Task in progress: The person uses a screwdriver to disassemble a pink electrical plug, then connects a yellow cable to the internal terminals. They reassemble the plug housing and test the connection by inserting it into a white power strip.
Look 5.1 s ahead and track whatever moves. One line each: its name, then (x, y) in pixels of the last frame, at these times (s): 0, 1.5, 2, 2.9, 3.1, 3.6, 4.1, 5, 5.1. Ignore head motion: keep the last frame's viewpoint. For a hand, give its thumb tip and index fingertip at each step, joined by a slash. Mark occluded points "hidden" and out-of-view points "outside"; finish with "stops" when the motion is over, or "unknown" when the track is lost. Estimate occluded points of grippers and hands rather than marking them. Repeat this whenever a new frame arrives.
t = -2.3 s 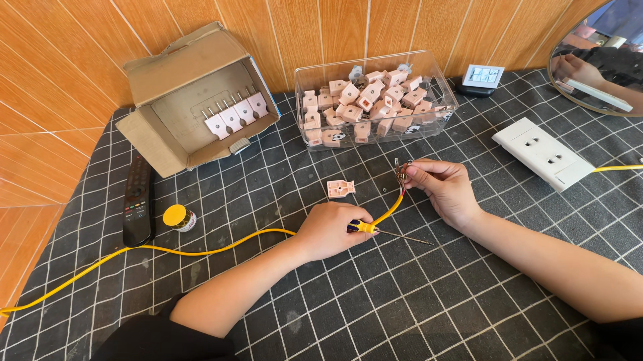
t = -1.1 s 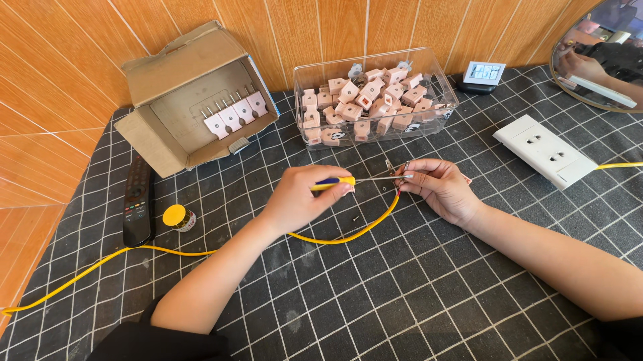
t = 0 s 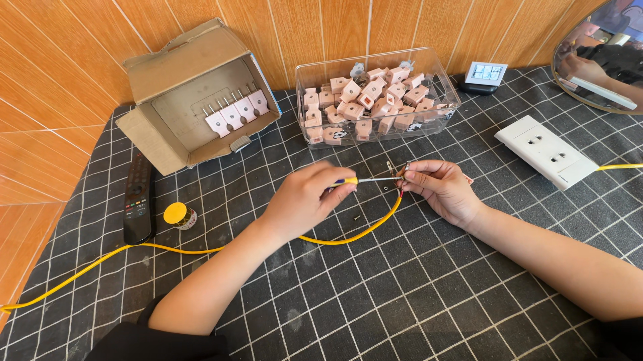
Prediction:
yellow and blue screwdriver: (350, 182) (350, 181) (352, 182) (323, 167) (319, 172) stops
yellow cable with metal prongs: (306, 239) (313, 239) (318, 240) (299, 234) (303, 236) (239, 243) (246, 242) (244, 245) (243, 248)
pink plug housing ribbed half: (469, 179) (469, 179) (469, 179) (469, 179) (469, 179) (460, 177) (452, 174) (394, 191) (397, 193)
left hand: (350, 183)/(357, 173) (346, 187)/(352, 188) (345, 188)/(356, 185) (321, 172)/(324, 163) (320, 178)/(324, 168) (382, 234)/(385, 238) (378, 221)/(382, 225) (372, 211)/(376, 211) (374, 211)/(379, 210)
right hand: (408, 174)/(403, 168) (407, 173)/(404, 168) (409, 172)/(405, 167) (409, 169)/(406, 166) (409, 169)/(405, 167) (409, 174)/(405, 174) (443, 187)/(457, 166) (393, 197)/(379, 179) (395, 196)/(381, 185)

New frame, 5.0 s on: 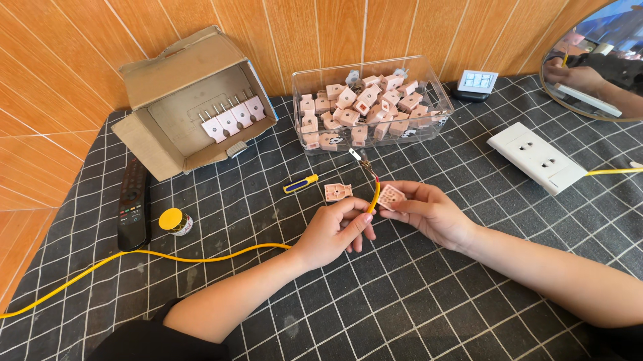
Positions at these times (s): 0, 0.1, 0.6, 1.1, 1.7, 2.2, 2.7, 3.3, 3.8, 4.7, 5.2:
yellow cable with metal prongs: (241, 252) (240, 254) (244, 255) (243, 258) (243, 262) (241, 261) (241, 266) (242, 268) (238, 269) (242, 236) (238, 227)
pink plug housing ribbed half: (391, 197) (394, 199) (403, 186) (398, 186) (401, 187) (393, 201) (388, 213) (385, 230) (383, 231) (400, 191) (399, 191)
left hand: (369, 217)/(374, 216) (371, 217)/(377, 216) (380, 235)/(387, 233) (379, 232)/(386, 229) (377, 235)/(383, 234) (383, 228)/(390, 219) (382, 227)/(402, 217) (383, 224)/(389, 222) (380, 218)/(386, 213) (369, 232)/(385, 223) (366, 233)/(382, 222)
right hand: (390, 203)/(375, 185) (392, 202)/(377, 190) (402, 188)/(390, 171) (404, 201)/(385, 172) (398, 193)/(386, 173) (390, 202)/(378, 189) (384, 222)/(373, 215) (375, 233)/(372, 239) (374, 232)/(368, 238) (405, 184)/(389, 177) (402, 185)/(388, 178)

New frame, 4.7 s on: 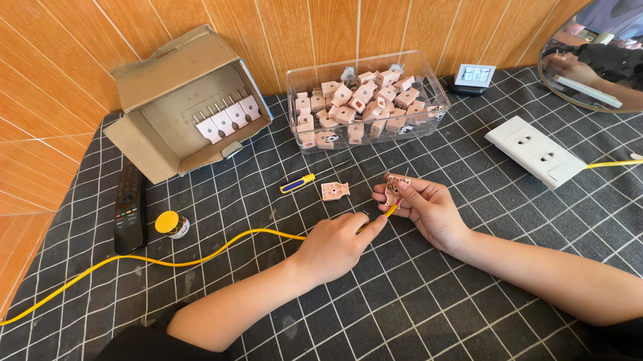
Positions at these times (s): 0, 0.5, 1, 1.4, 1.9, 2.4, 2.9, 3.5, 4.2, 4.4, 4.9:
yellow cable with metal prongs: (236, 239) (232, 230) (237, 242) (294, 262) (295, 265) (286, 263) (273, 255) (278, 256) (238, 254) stops
pink plug housing cover half: (335, 191) (335, 191) (335, 191) hidden hidden hidden (339, 182) (345, 198) (389, 196) (389, 197) (394, 192)
pink plug housing ribbed half: (395, 190) (394, 189) (393, 195) (388, 204) (388, 204) (388, 207) (389, 201) (388, 200) (398, 197) stops
left hand: (364, 232)/(381, 222) (362, 232)/(378, 221) (365, 240)/(378, 225) (378, 191)/(382, 181) (381, 187)/(387, 180) (376, 178)/(380, 173) (340, 189)/(351, 172) (342, 215)/(346, 190) (383, 212)/(392, 193) (384, 213)/(390, 200) (383, 209)/(396, 184)
right hand: (400, 182)/(384, 175) (397, 183)/(383, 176) (392, 186)/(379, 181) (385, 195)/(371, 192) (382, 197)/(369, 195) (382, 202)/(371, 199) (383, 196)/(372, 194) (383, 196)/(372, 192) (384, 197)/(375, 188) (385, 201)/(375, 186) (389, 197)/(378, 185)

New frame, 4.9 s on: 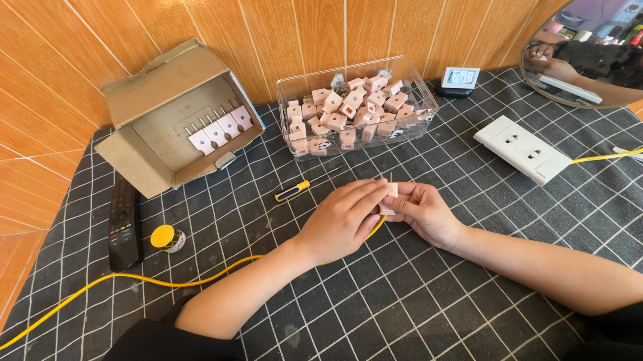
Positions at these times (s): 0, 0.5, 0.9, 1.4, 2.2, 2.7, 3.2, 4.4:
yellow cable with metal prongs: (236, 263) (235, 271) (231, 274) (217, 211) (222, 217) (234, 250) (230, 250) (227, 252)
pink plug housing cover half: (389, 197) (401, 200) (389, 209) (360, 187) (367, 199) (388, 220) stops
pink plug housing ribbed half: (394, 199) (410, 201) (392, 204) (365, 184) (372, 194) (392, 216) stops
white power strip: (523, 148) (523, 148) (523, 148) (523, 148) (412, 214) (399, 258) (405, 252) (405, 252)
left hand: (379, 213)/(391, 189) (402, 256)/(389, 254) (390, 233)/(399, 236) (359, 190)/(354, 180) (367, 197)/(365, 189) (394, 228)/(390, 220) (392, 234)/(383, 224) (394, 234)/(389, 219)
right hand: (385, 201)/(373, 189) (404, 214)/(390, 196) (391, 214)/(386, 217) (414, 175)/(423, 160) (441, 244)/(407, 229) (383, 271)/(411, 246) (416, 252)/(388, 189) (396, 194)/(380, 198)

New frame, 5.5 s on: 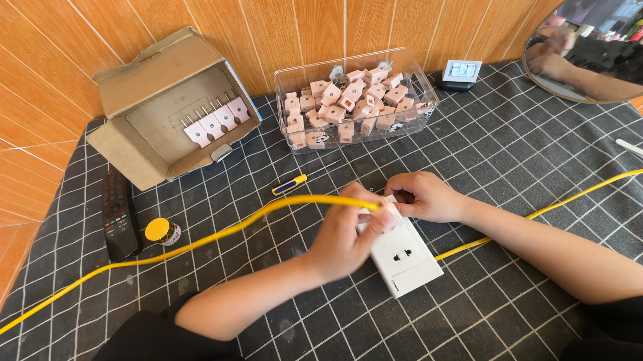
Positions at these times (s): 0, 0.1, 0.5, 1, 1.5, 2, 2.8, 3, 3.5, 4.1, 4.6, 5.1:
yellow cable with metal prongs: (221, 235) (221, 255) (223, 270) (218, 272) (219, 271) (218, 271) (218, 272) (218, 271) (218, 272) (217, 272) (217, 250) (214, 237)
pink plug housing cover half: (386, 215) (400, 239) (407, 248) (407, 249) (408, 248) (408, 248) (408, 248) (408, 249) (408, 248) (408, 249) (397, 238) (395, 208)
pink plug housing ribbed half: (390, 210) (405, 233) (412, 242) (411, 247) (414, 245) (415, 245) (416, 246) (415, 246) (415, 246) (416, 248) (406, 240) (396, 221)
white power strip: (403, 249) (403, 249) (403, 249) (403, 249) (403, 249) (403, 249) (403, 249) (403, 249) (403, 249) (403, 249) (403, 249) (460, 211)
left hand: (392, 217)/(386, 213) (411, 246)/(404, 240) (413, 252)/(400, 245) (414, 257)/(401, 248) (414, 257)/(402, 247) (415, 257)/(403, 247) (414, 256)/(404, 247) (414, 256)/(404, 247) (414, 257)/(403, 247) (414, 257)/(404, 248) (391, 236)/(392, 227) (390, 216)/(385, 204)
right hand: (383, 208)/(387, 202) (380, 208)/(391, 203) (384, 207)/(376, 189) (393, 193)/(376, 195) (387, 200)/(373, 195) (386, 203)/(370, 193) (385, 205)/(368, 188) (385, 205)/(368, 188) (386, 208)/(376, 205) (386, 207)/(370, 197) (385, 210)/(385, 210) (458, 167)/(451, 174)

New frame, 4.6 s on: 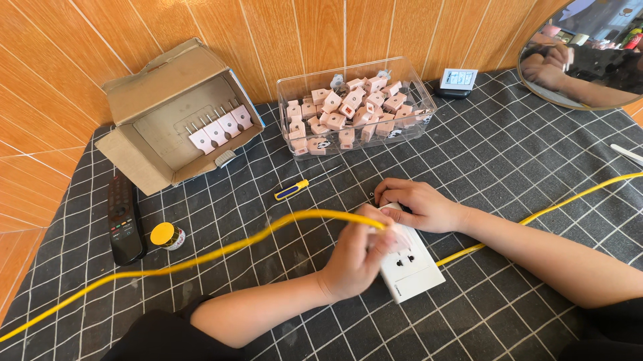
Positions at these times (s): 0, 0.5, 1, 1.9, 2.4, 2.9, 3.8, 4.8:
yellow and blue screwdriver: (300, 186) (300, 186) (300, 186) (300, 186) (300, 186) (300, 186) (300, 186) (311, 178)
yellow cable with metal prongs: (221, 252) (218, 239) (216, 237) (233, 240) (234, 248) (234, 250) (232, 253) (279, 247)
pink plug housing cover half: (395, 239) (393, 210) (388, 200) (395, 190) (401, 187) (416, 168) stops
pink plug housing ribbed half: (400, 236) (390, 219) (383, 207) (412, 216) (412, 216) (412, 216) hidden hidden
white power strip: (406, 255) (456, 212) (530, 157) stops
left hand: (389, 237)/(390, 228) (388, 218)/(383, 206) (385, 217)/(384, 198) (414, 262)/(415, 268) (382, 232)/(379, 234) (383, 223)/(380, 222) (379, 229)/(382, 223) (305, 193)/(313, 177)
right hand: (383, 213)/(384, 213) (454, 171)/(448, 178) (469, 127)/(476, 115) (409, 179)/(391, 177) (414, 172)/(410, 158) (405, 205)/(404, 193) (392, 207)/(387, 197) (398, 189)/(393, 181)

